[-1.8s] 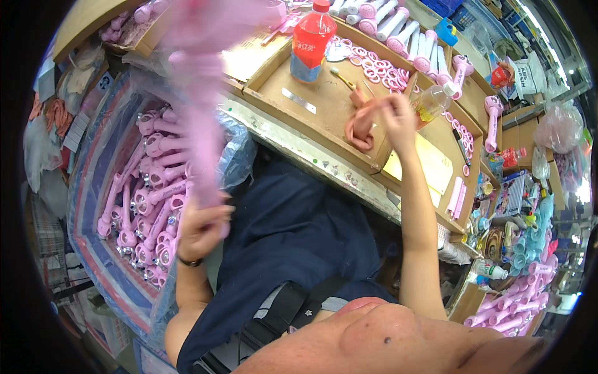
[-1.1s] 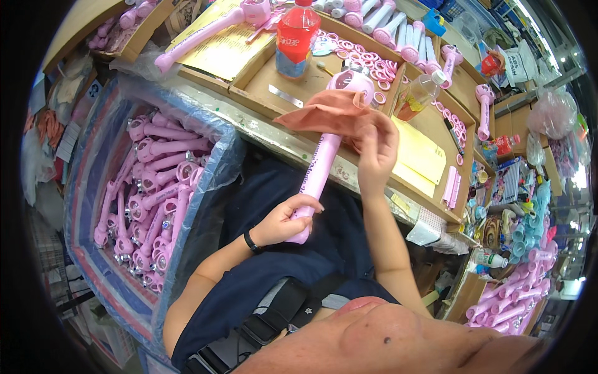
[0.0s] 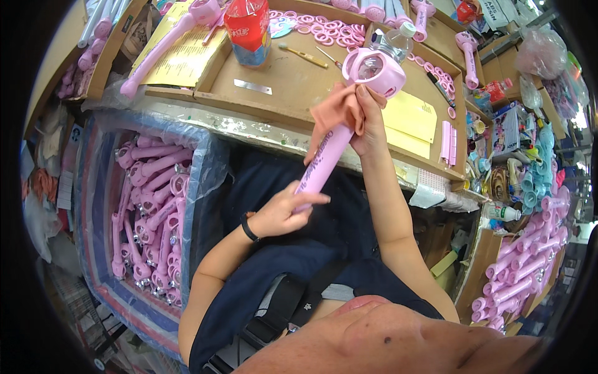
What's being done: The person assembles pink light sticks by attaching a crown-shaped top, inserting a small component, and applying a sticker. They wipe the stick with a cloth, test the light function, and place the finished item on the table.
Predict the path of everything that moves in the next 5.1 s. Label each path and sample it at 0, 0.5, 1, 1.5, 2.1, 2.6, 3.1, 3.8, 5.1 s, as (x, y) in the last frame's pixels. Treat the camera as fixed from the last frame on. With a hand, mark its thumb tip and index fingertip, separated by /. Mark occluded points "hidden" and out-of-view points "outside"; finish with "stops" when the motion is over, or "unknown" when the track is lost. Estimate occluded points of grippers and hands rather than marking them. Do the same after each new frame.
pink crown-topped light stick: (342, 133) (362, 124) (242, 151) (236, 150) (262, 168) (283, 147) (298, 196) (299, 176) (206, 168)
salmon-orange cloth: (336, 112) (313, 148) (312, 208) (326, 201) (357, 150) (314, 127) (289, 133) (346, 146) (280, 101)
left hand: (305, 214)/(323, 201) (255, 182)/(250, 156) (205, 156)/(230, 112) (192, 134)/(217, 120) (283, 150)/(275, 130) (299, 169)/(263, 125) (298, 204)/(328, 177) (287, 151)/(305, 141) (146, 147)/(181, 108)
right hand: (365, 89)/(348, 84) (321, 137)/(320, 127) (303, 217)/(309, 188) (325, 186)/(318, 185) (388, 150)/(375, 125) (286, 133)/(330, 96) (367, 149)/(329, 92) (329, 137)/(333, 113) (449, 280)/(438, 270)

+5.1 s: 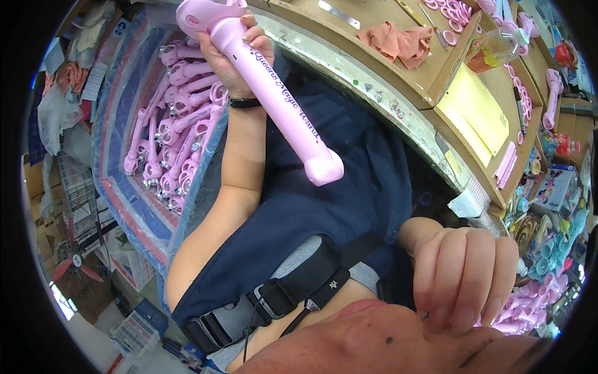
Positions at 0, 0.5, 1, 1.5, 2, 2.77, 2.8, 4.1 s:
pink crown-topped light stick: (260, 79) (267, 72) (272, 73) (368, 88) (368, 102) (368, 99) (368, 99) (397, 108)
left hand: (195, 40)/(250, 9) (199, 33)/(224, 28) (236, 41)/(203, 34) (359, 127)/(355, 66) (346, 88)/(384, 112) (344, 97)/(369, 136) (344, 97)/(368, 136) (366, 130)/(383, 134)
right hand: (484, 321)/(485, 308) (479, 329)/(484, 315) (335, 146)/(361, 99) (348, 162)/(357, 156) (435, 171)/(447, 163) (438, 150)/(442, 144) (439, 150)/(442, 144) (427, 149)/(430, 144)

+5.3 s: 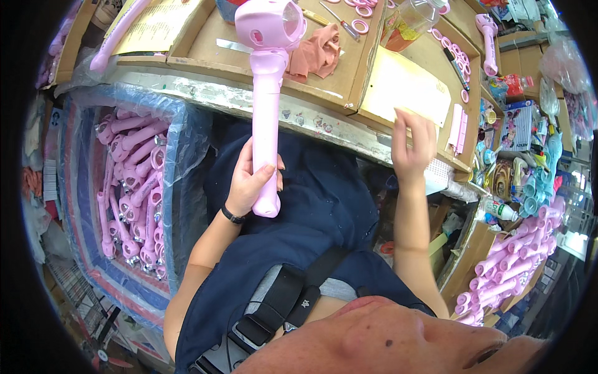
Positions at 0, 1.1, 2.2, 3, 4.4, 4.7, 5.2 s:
pink crown-topped light stick: (266, 103) (279, 109) (279, 109) (262, 104) (282, 112) (282, 112) (287, 124)
salmon-orange cloth: (316, 53) (316, 53) (316, 53) (316, 53) (309, 59) (345, 51) (333, 87)
yellow toothbrush: (315, 17) (286, 140) (290, 114) (306, 2) hidden hidden hidden
left hand: (271, 165)/(268, 135) (253, 148)/(275, 138) (251, 149)/(274, 140) (236, 150)/(277, 144) (252, 148)/(288, 159) (254, 146)/(288, 158) (259, 146)/(298, 145)
right hand: (394, 119)/(398, 112) (314, 120)/(307, 118) (324, 115)/(317, 107) (315, 7)/(311, 1) (341, 41)/(337, 34) (367, 26)/(370, 18) (332, 158)/(335, 146)

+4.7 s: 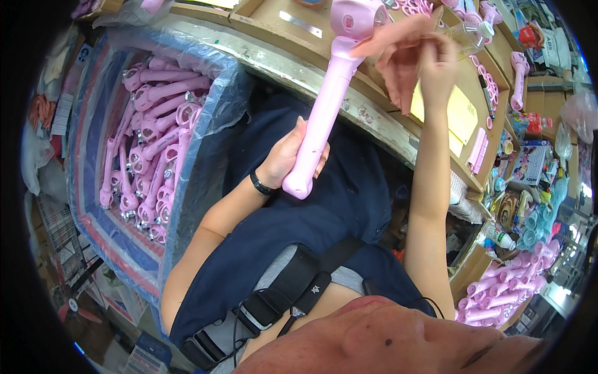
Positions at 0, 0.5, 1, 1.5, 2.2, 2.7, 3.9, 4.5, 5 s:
pink crown-topped light stick: (333, 93) (334, 105) (331, 98) (345, 99) (367, 108) (376, 113) (340, 121) (337, 126) (331, 113)
salmon-orange cloth: (400, 54) (385, 82) (364, 76) (392, 61) stops
left hand: (298, 118)/(327, 138) (304, 119)/(339, 129) (301, 119)/(336, 127) (331, 141)/(339, 129) (355, 180)/(362, 155) (366, 169)/(376, 154) (309, 66)/(303, 38) (305, 74)/(294, 44) (291, 72)/(273, 41)
right hand: (424, 38)/(427, 31) (369, 147)/(376, 136) (373, 71)/(377, 63) (364, 150)/(372, 137) (371, 178)/(341, 172) (387, 171)/(361, 182) (372, 216)/(341, 200) (377, 212)/(342, 205) (337, 193)/(353, 164)

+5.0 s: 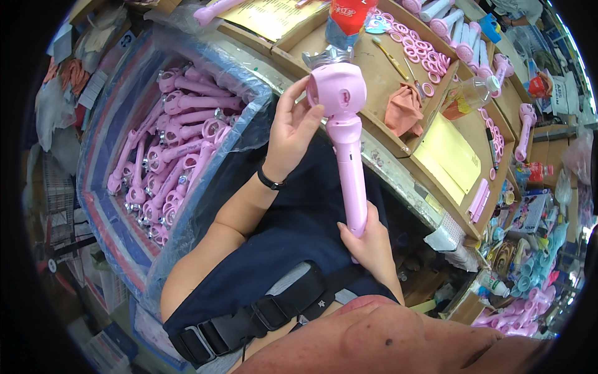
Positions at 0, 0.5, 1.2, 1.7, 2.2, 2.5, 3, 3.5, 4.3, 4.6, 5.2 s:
pink crown-topped light stick: (348, 151) (337, 152) (279, 128) (285, 130) (303, 139) (302, 138) (301, 145) (324, 141) (288, 125) (310, 113) (331, 136)
small screwdriver: (416, 80) (416, 80) (416, 80) (434, 73) (371, 155) (368, 151) (368, 155) (363, 174) (397, 83) (386, 81) (386, 81)
left hand: (320, 110)/(308, 80) (320, 108)/(301, 78) (237, 86)/(283, 72) (263, 84)/(302, 79) (292, 93)/(322, 99) (295, 99)/(318, 103) (309, 118)/(314, 104) (323, 159)/(308, 103) (258, 88)/(295, 82) (273, 77)/(298, 63) (343, 142)/(343, 115)
right hand: (342, 226)/(360, 202) (337, 229)/(355, 203) (403, 116)/(404, 116) (432, 79)/(435, 78) (368, 163)/(381, 150) (364, 159)/(377, 146) (367, 167)/(381, 159) (361, 179)/(364, 176) (391, 113)/(412, 95) (311, 197)/(327, 171) (330, 224)/(319, 201)

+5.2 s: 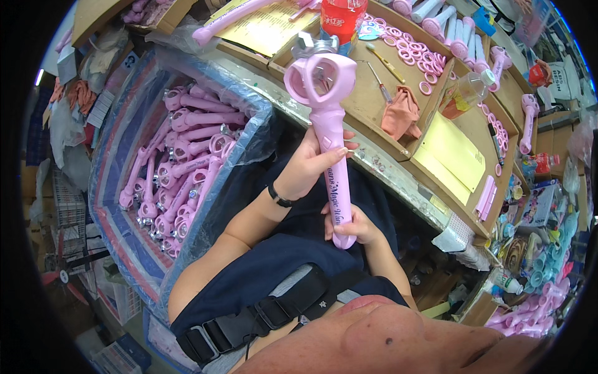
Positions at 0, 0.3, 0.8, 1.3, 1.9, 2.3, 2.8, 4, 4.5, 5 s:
pink crown-topped light stick: (331, 145) (339, 144) (340, 144) (320, 137) (328, 157) (351, 156) (350, 160) (410, 203) (414, 210) (412, 209)
red utility knife: hidden hidden hidden hidden hidden (558, 191) (575, 192) (444, 244) (446, 246) (453, 239)
left hand: (341, 150)/(340, 123) (351, 161)/(343, 128) (353, 161)/(341, 124) (261, 100)/(325, 78) (308, 99)/(349, 105) (335, 88)/(386, 101) (350, 102)/(381, 104) (425, 203)/(429, 188) (426, 213)/(431, 189) (424, 212)/(429, 188)
right hand: (335, 231)/(323, 209) (324, 221)/(321, 205) (324, 220)/(323, 206) (323, 225)/(324, 205) (558, 201)/(560, 204) (556, 200)/(559, 203) (581, 209)/(578, 204) (441, 238)/(445, 234) (441, 239)/(451, 245) (449, 232)/(457, 238)

